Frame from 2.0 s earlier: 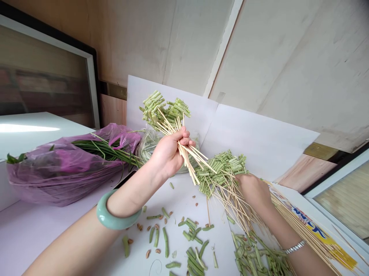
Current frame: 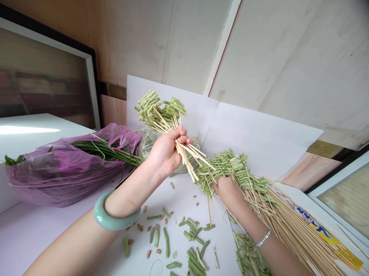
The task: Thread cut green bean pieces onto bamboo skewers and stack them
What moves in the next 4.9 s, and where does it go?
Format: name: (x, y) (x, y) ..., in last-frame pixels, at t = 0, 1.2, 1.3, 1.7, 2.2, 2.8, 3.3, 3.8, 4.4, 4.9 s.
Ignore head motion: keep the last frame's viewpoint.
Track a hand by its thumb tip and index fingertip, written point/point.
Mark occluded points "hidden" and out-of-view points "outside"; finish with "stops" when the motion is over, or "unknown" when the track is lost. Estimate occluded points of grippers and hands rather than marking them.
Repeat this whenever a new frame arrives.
small bunch of green bean skewers: (213, 179) (204, 180) (203, 181) (204, 181) (207, 181) (230, 170) (224, 176) (223, 174) (223, 176) (222, 177)
right hand: (213, 186)/(217, 185) (197, 180)/(200, 183) (196, 182)/(199, 185) (195, 184)/(197, 183) (201, 185)/(203, 187) (224, 175)/(227, 180) (222, 180)/(225, 179) (221, 180)/(225, 179) (222, 184)/(226, 183) (222, 187)/(226, 187)

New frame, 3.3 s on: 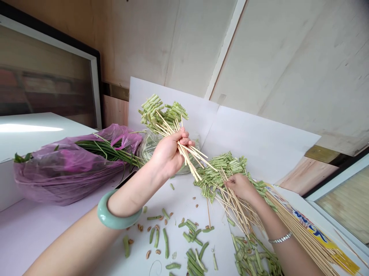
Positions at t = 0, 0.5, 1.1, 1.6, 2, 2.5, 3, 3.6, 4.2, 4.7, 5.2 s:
right hand: (222, 182)/(224, 182) (221, 182)/(224, 181) (222, 186)/(225, 185) (222, 189)/(226, 189) (222, 191)/(226, 190) (225, 186)/(230, 187) (224, 191)/(230, 193) (227, 190)/(233, 191) (229, 190)/(234, 190) (227, 187)/(230, 187) (228, 185)/(231, 185)

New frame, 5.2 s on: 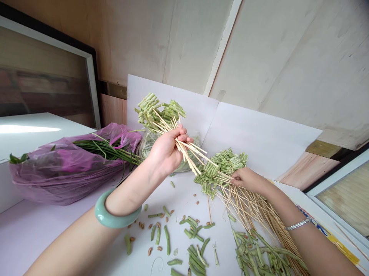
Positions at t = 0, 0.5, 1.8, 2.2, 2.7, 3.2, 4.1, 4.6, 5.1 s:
small bunch of green bean skewers: (224, 177) (224, 178) (223, 177) (233, 172) (228, 179) (225, 184) (224, 185) (226, 182) (238, 171)
right hand: (228, 182)/(231, 182) (228, 185)/(232, 184) (226, 182)/(229, 183) (237, 178)/(243, 184) (231, 184)/(237, 189) (230, 190)/(234, 194) (231, 194)/(234, 195) (231, 189)/(235, 192) (238, 178)/(244, 188)

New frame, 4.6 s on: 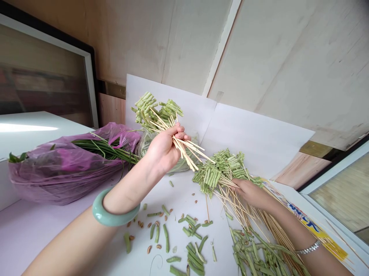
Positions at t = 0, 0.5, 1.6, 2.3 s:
small bunch of green bean skewers: (224, 181) (235, 170) (295, 175) (246, 164)
right hand: (228, 188)/(232, 191) (235, 177)/(241, 187) (279, 179)/(285, 193) (242, 171)/(243, 170)

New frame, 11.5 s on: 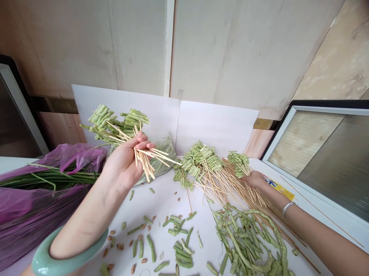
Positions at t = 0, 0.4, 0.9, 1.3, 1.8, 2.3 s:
large bunch of green bean skewers: (122, 135) (135, 137) (182, 163) (191, 167) (191, 166) (196, 158)
small bunch of green bean skewers: hidden (252, 162) (233, 158) (218, 159) (206, 157) (204, 150)
left hand: (143, 139)/(139, 138) (151, 141)/(148, 139) (193, 170)/(193, 175) (204, 170)/(208, 174) (204, 163)/(207, 168) (207, 151)/(210, 158)

